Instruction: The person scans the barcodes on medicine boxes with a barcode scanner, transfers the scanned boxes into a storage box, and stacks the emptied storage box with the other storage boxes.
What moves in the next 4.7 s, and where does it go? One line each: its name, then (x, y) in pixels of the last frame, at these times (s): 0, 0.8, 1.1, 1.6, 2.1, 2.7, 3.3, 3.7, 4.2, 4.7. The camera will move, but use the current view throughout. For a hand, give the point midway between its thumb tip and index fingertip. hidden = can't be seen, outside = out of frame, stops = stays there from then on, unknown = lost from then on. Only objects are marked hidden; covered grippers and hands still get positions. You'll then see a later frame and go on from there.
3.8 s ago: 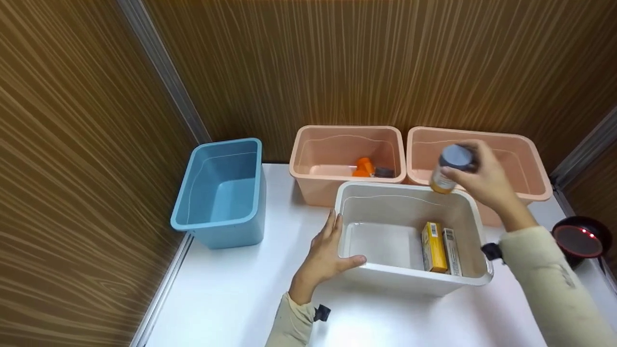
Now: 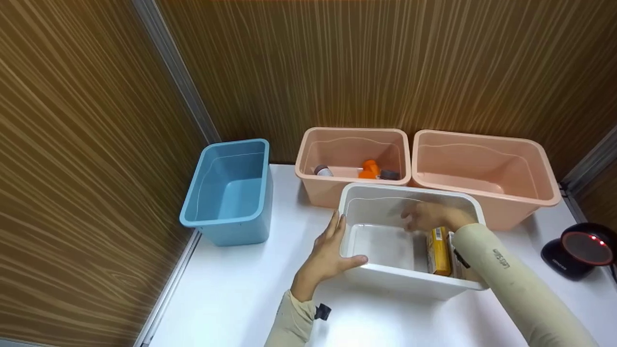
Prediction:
yellow, white and blue medicine box: (439, 251) (407, 252) (396, 252) (390, 255) (381, 244) (383, 229) (419, 223) (443, 220) (463, 219) (486, 215)

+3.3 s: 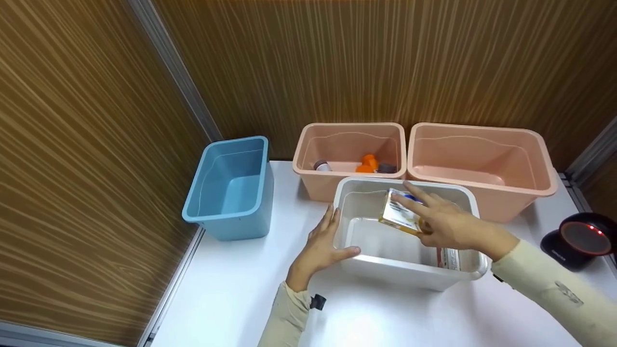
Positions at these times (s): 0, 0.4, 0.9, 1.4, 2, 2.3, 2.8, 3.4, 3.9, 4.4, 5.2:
yellow, white and blue medicine box: (405, 213) (427, 210) (447, 208) (471, 205) (484, 216) (489, 216) (515, 212) (540, 241) (558, 254) (556, 260) (554, 272)
right hand: (410, 214) (437, 210) (459, 212) (486, 209) (501, 220) (498, 225) (518, 218) (542, 241) (560, 251) (557, 258) (554, 268)

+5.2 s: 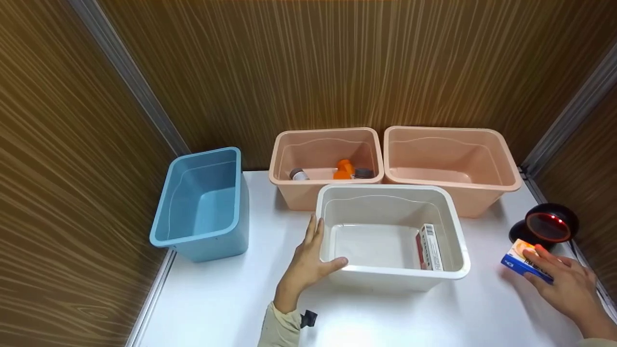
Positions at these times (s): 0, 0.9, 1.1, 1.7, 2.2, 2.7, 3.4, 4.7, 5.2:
yellow, white and blue medicine box: (528, 262) (535, 265) (528, 271) (537, 255) (538, 259) (532, 220) (505, 158) (470, 157) (474, 155)
right hand: (526, 257) (534, 262) (527, 267) (534, 253) (537, 254) (538, 216) (507, 151) (471, 143) (477, 139)

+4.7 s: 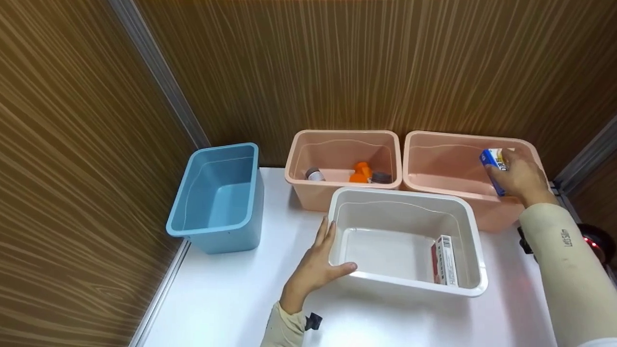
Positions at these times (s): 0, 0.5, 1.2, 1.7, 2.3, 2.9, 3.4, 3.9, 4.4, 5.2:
yellow, white and blue medicine box: (496, 169) (501, 167) (466, 189) stops
red and white medicine box: (444, 260) (444, 260) (444, 260) (444, 260) (444, 260) (415, 267) (373, 259) (372, 261) (369, 247) (399, 214)
right hand: (499, 154) (506, 150) (460, 172) (408, 220) (401, 239) (396, 244) (381, 252) (371, 264) (374, 244) (403, 226)

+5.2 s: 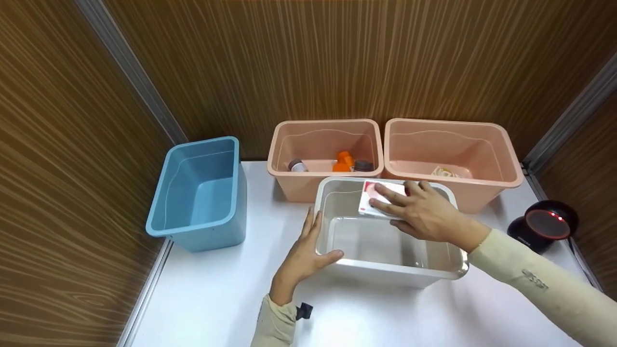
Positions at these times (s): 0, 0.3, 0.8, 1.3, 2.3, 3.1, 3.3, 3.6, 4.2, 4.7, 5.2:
red and white medicine box: (383, 200) (409, 193) (479, 193) (524, 220) (533, 269) (533, 257) (542, 249) (541, 247) (518, 264) (526, 260) (528, 252)
right hand: (386, 211) (410, 205) (477, 205) (519, 225) (528, 276) (527, 267) (535, 257) (534, 256) (517, 271) (523, 267) (528, 255)

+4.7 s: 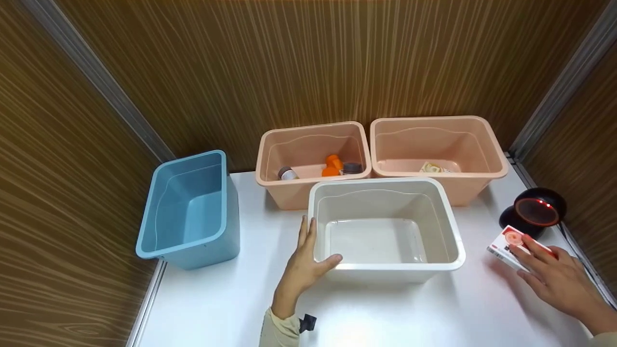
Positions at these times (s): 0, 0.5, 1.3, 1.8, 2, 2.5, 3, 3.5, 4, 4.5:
red and white medicine box: (518, 250) (519, 242) (491, 167) (474, 135) (468, 133) (459, 136) (442, 167) stops
right hand: (516, 256) (520, 244) (492, 172) (471, 137) (465, 133) (459, 133) (458, 137) (450, 163) (438, 210) (442, 214)

